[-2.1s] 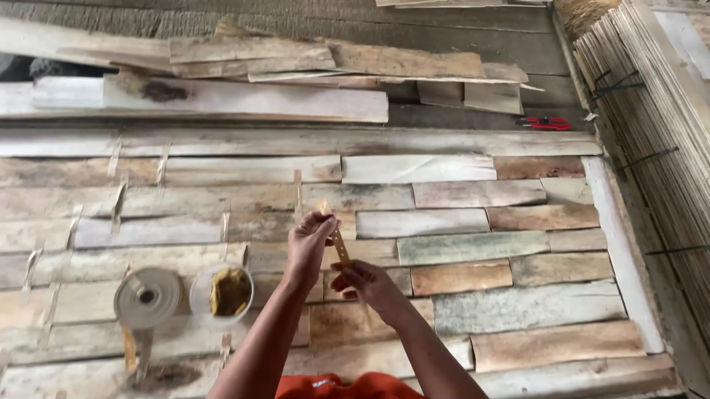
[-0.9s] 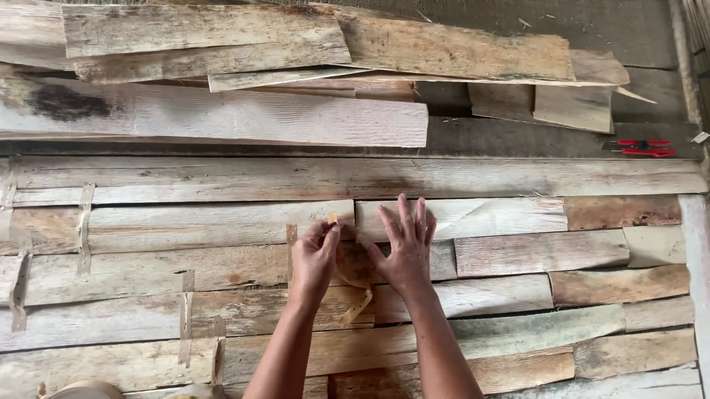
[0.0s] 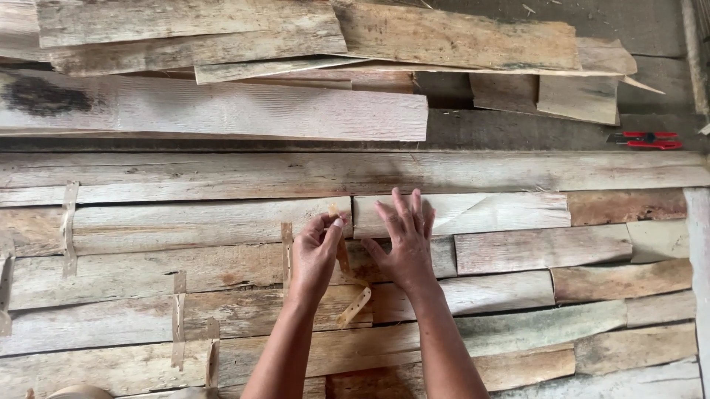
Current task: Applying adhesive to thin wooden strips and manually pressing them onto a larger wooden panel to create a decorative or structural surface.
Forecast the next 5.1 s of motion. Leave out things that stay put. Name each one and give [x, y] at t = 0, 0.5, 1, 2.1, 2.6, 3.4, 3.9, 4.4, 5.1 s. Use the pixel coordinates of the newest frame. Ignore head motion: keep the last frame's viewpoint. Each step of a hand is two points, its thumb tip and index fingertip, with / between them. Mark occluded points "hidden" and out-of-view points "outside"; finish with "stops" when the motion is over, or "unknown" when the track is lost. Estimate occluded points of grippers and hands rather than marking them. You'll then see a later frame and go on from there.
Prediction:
short strip of brown paper tape: [345, 266] [361, 246] [352, 228] [349, 223] [350, 221] [349, 226] [348, 227] [348, 215] [350, 209]
left hand: [338, 220]/[346, 221] [354, 204]/[363, 205] [350, 180]/[345, 181] [355, 199]/[356, 181] [355, 203]/[356, 181] [354, 222]/[357, 182] [360, 236]/[357, 185] [359, 249]/[357, 184] [358, 255]/[357, 183]
right hand: [357, 241]/[375, 205] [362, 268]/[355, 268] [351, 252]/[348, 253] [348, 249]/[344, 251] [351, 255]/[348, 262] [346, 256]/[345, 269] [344, 258]/[344, 270] [342, 258]/[342, 273] [347, 255]/[335, 247]

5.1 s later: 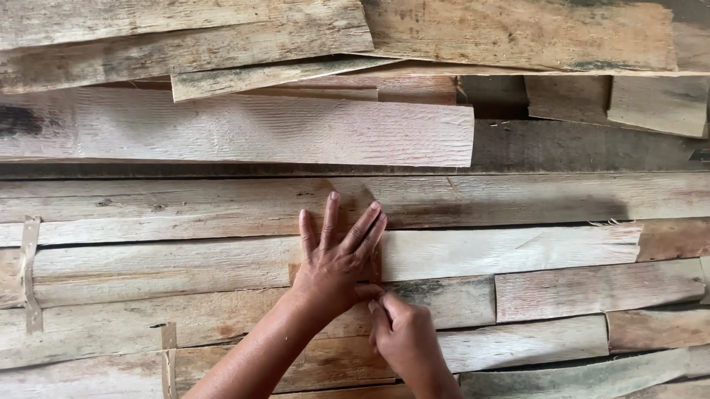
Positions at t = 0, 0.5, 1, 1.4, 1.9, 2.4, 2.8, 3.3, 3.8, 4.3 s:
short piece of brown paper tape: hidden [439, 227] [423, 185] [418, 215] [424, 253] [417, 223] [420, 195] [419, 219] [416, 251] [432, 292]
left hand: [381, 297]/[384, 218] [378, 301]/[371, 210] [381, 300]/[373, 210] [378, 301]/[374, 211] [373, 262]/[369, 207] [374, 275]/[369, 208] [377, 272]/[370, 208] [363, 264]/[375, 212] [384, 266]/[377, 210] [378, 255]/[374, 203]
right hand: [371, 306]/[356, 294] [388, 248]/[434, 227] [364, 206]/[422, 189] [365, 241]/[420, 220] [368, 308]/[409, 270] [367, 237]/[414, 228] [368, 205]/[419, 198] [367, 242]/[419, 223] [362, 285]/[409, 261] [418, 314]/[421, 301]

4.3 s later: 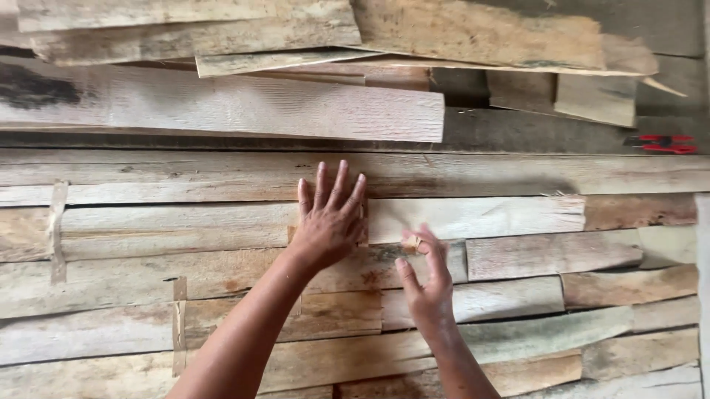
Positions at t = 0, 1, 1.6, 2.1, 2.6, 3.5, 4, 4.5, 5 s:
short piece of brown paper tape: [412, 242] outside [373, 293] [367, 224] [364, 221] [364, 221] [364, 209] stops
left hand: [367, 219]/[363, 175] outside [366, 253]/[365, 248] [361, 189]/[360, 188] [361, 192]/[353, 170] [365, 240]/[365, 195] [362, 247]/[360, 186] [365, 253]/[354, 184] [364, 253]/[354, 182]
right hand: [400, 260]/[402, 249] outside [372, 318]/[362, 320] [361, 245]/[355, 254] [358, 246]/[352, 256] [356, 251]/[355, 270] [369, 219]/[395, 197] [354, 191]/[413, 157] [353, 207]/[405, 162]

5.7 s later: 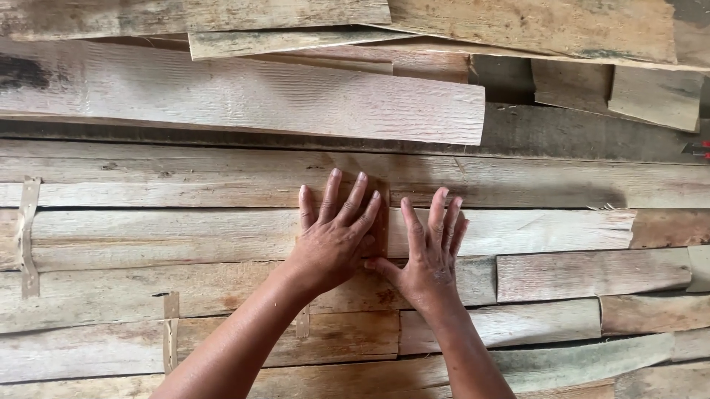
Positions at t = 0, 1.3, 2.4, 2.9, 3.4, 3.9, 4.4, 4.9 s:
left hand: [374, 246]/[380, 199] [376, 242]/[381, 196] [374, 236]/[380, 193] [371, 238]/[378, 198] [385, 246]/[377, 194] outside/[393, 367] outside outside
right hand: [364, 265]/[406, 199] [370, 202]/[428, 153] [407, 193]/[457, 150] [365, 258]/[410, 192] [363, 277]/[407, 212] outside/[371, 382] outside outside

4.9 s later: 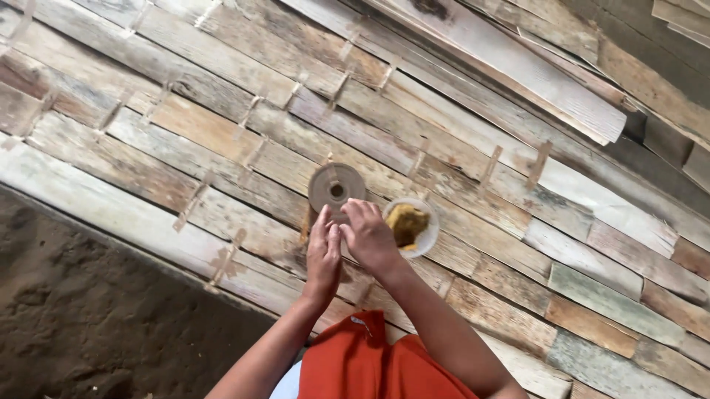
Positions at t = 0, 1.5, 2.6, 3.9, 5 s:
roll of brown paper tape: [336, 191] [488, 349] [522, 308] [545, 312] [549, 322]
long strip of brown paper tape: hidden [587, 323] [543, 298] [606, 366] [624, 280]
left hand: [335, 228]/[328, 207] [523, 393]/[514, 344] [568, 341]/[554, 296] [581, 343]/[573, 295] [573, 327]/[572, 294]
right hand: [343, 227]/[343, 212] [566, 304]/[548, 301] [519, 299]/[527, 275] [537, 293]/[529, 293] [536, 310]/[516, 294]

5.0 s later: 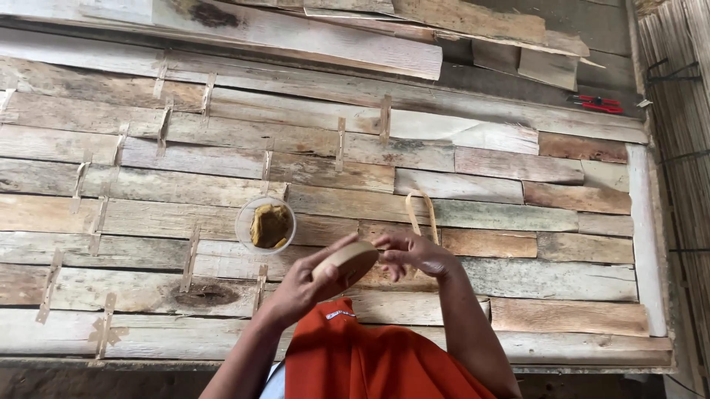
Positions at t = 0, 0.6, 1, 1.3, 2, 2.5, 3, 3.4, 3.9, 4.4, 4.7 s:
roll of brown paper tape: [346, 267] [350, 271] [341, 252] [338, 235] [315, 171] stops
clear plastic tub with yellow sponge: [266, 225] [266, 225] [266, 225] [266, 225] [266, 225] [266, 225] [297, 231] stops
long strip of brown paper tape: [424, 199] [423, 195] [419, 189] [417, 186] [408, 184] [350, 236] [331, 261] [326, 227] [319, 213] [331, 200] [294, 241]
left hand: [347, 265]/[362, 233] [359, 278]/[365, 261] [355, 250]/[362, 242] [351, 231]/[360, 219] [339, 200]/[331, 173] [313, 246]/[319, 255] [304, 276]/[311, 279] [297, 257]/[292, 235] [297, 237]/[291, 212] [301, 241]/[295, 208] [286, 258]/[289, 224]
right hand: [384, 256]/[370, 248] [375, 264]/[379, 265] [364, 248]/[373, 256] [368, 216]/[379, 232] [390, 185]/[381, 187] [332, 204]/[352, 178] [323, 227]/[334, 200] [369, 194]/[374, 180] [372, 195]/[379, 173] [315, 260]/[299, 230] [310, 258]/[300, 227]

